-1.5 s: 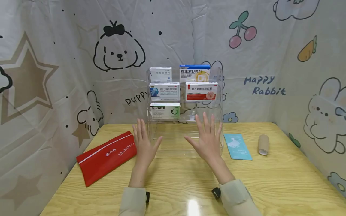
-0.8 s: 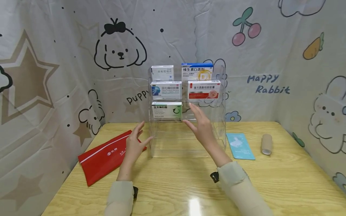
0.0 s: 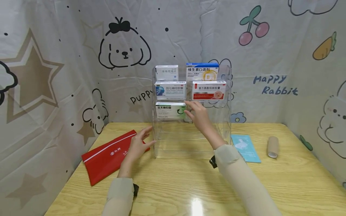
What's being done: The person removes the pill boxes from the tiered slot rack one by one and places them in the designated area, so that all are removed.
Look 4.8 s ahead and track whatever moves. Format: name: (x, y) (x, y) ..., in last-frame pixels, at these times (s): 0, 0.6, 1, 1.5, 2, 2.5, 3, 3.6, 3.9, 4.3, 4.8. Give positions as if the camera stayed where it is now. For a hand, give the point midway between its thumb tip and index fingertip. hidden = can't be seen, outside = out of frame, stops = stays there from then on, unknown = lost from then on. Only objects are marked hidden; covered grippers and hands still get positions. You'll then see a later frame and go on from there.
white and green pill box: (171, 110) (171, 111) (171, 111) (171, 110) (174, 107) (175, 102) (176, 110) (173, 128) (172, 137) (170, 151) (167, 162)
right hand: (183, 106) (182, 108) (183, 108) (183, 108) (186, 106) (189, 103) (190, 111) (188, 127) (187, 135) (184, 147) (181, 156)

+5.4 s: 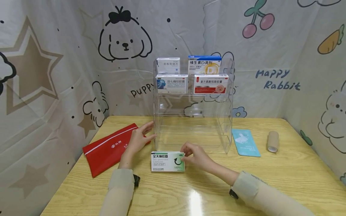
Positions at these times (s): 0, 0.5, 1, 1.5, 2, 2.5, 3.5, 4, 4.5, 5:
right hand: (181, 155) (180, 155) (180, 155) (180, 156) (180, 156) (187, 140) (220, 83) (219, 81) (219, 82) (218, 77)

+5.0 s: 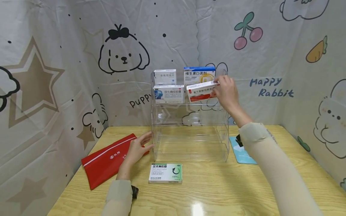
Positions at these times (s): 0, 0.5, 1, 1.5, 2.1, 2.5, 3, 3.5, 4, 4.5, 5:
white and red pill box: (203, 91) (202, 84) (205, 90) (203, 117) (208, 149) (208, 165) (209, 172) stops
right hand: (213, 86) (213, 81) (218, 90) (217, 117) (220, 145) (220, 157) (220, 164) (218, 163) (216, 163) stops

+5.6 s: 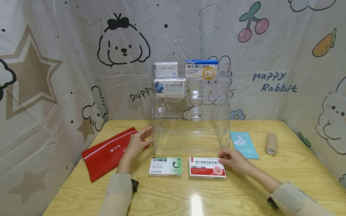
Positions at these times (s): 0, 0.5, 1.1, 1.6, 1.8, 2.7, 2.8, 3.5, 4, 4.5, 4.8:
white pill box with blue head picture: (170, 88) (170, 88) (170, 88) (170, 88) (170, 88) (170, 89) (170, 89) (172, 86) (178, 83) (183, 92) (181, 104)
right hand: (216, 158) (214, 140) (203, 108) (190, 90) (186, 86) (181, 85) (182, 85) (184, 82) (191, 81) (198, 91) (196, 104)

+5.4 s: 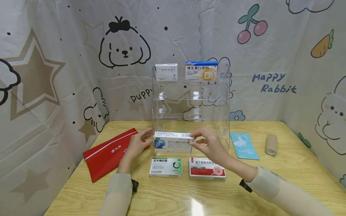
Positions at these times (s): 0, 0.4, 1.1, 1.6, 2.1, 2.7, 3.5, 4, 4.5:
white pill box with blue head picture: (174, 142) (167, 167) (164, 190) (163, 192) (163, 193) (162, 195) stops
right hand: (189, 139) (183, 161) (179, 182) (178, 182) (178, 182) (178, 184) (178, 177) (188, 136) (206, 95)

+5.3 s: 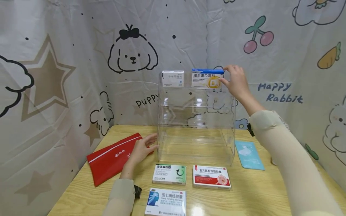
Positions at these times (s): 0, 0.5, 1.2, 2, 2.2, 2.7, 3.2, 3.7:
blue and white vitamin D box: (208, 79) (208, 78) (207, 78) (204, 72) (205, 68) (210, 81) (211, 124) (214, 169)
right hand: (220, 75) (216, 74) (218, 74) (214, 66) (217, 64) (225, 81) (228, 122) (229, 161)

